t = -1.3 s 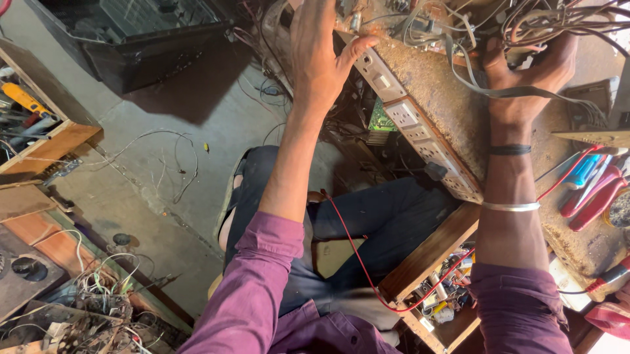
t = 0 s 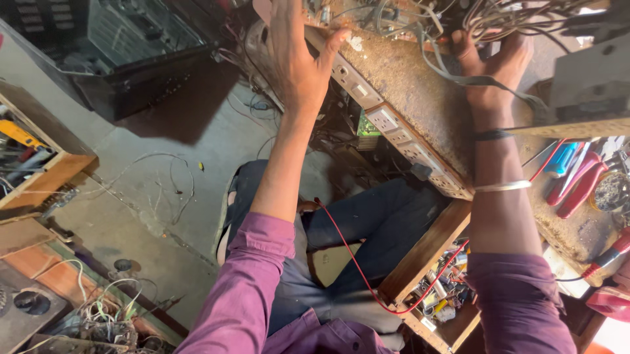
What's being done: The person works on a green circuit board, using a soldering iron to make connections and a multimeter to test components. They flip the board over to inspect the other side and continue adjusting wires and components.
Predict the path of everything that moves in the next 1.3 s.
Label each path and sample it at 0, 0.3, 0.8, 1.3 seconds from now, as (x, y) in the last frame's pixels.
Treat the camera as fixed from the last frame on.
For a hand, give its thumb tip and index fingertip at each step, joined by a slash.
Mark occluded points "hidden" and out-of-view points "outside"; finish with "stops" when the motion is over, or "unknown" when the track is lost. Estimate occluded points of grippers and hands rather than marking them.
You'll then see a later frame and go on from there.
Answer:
large brown circuit board with wires: (399, 18) (386, 4) outside outside
left hand: (350, 33)/outside (326, 49)/(271, 19) (318, 82)/(277, 61) (304, 90)/(270, 74)
right hand: (457, 41)/(485, 25) (470, 29)/(500, 8) (474, 16)/outside (481, 22)/outside

